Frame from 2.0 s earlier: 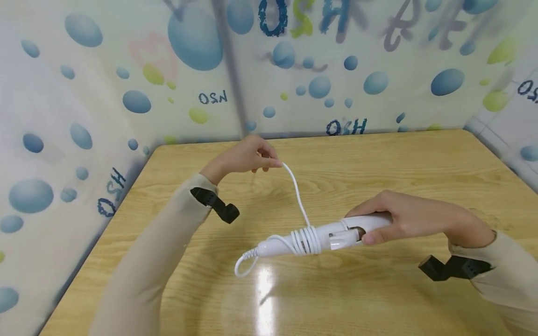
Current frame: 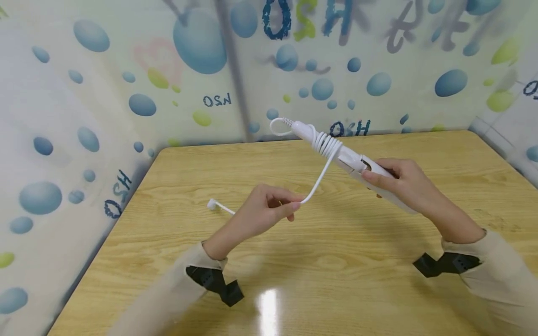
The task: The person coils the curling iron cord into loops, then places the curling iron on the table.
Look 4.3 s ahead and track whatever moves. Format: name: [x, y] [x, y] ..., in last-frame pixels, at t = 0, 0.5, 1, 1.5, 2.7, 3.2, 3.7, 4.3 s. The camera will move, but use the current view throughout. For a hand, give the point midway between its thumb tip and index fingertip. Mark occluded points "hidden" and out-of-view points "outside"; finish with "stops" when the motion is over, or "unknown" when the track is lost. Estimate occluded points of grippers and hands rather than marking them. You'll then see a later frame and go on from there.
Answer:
white curling iron with cord: [351, 161] [358, 160] [348, 182] [345, 205] [342, 229] [331, 210] [339, 183] [345, 177]
left hand: [298, 203] [299, 198] [299, 187] [291, 185] [286, 169] [298, 180] [306, 199] [301, 212]
right hand: [360, 170] [368, 170] [362, 190] [360, 209] [358, 230] [341, 216] [348, 192] [353, 185]

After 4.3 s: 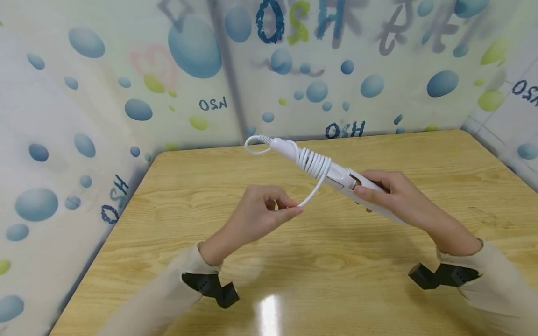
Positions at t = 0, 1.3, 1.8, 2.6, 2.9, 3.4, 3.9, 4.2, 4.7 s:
white curling iron with cord: [340, 177] [350, 178] [348, 200] [336, 233] [340, 238] [329, 230] [329, 204] [337, 190] [334, 190]
left hand: [296, 213] [290, 196] [285, 189] [301, 193] [299, 179] [297, 179] [302, 197] [297, 206] [302, 213]
right hand: [347, 186] [359, 185] [359, 203] [350, 233] [353, 239] [341, 230] [338, 210] [346, 196] [341, 196]

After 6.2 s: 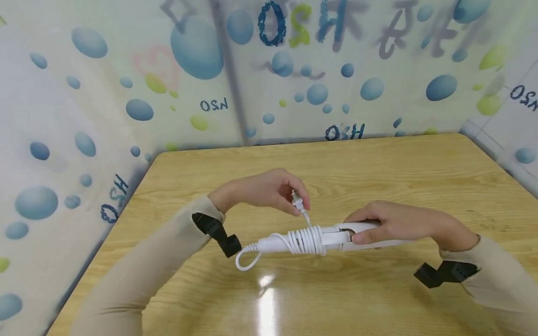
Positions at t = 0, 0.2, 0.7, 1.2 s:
white curling iron with cord: [334, 237] [332, 235] [329, 216] [326, 211]
right hand: [343, 239] [342, 236] [337, 217] [331, 210]

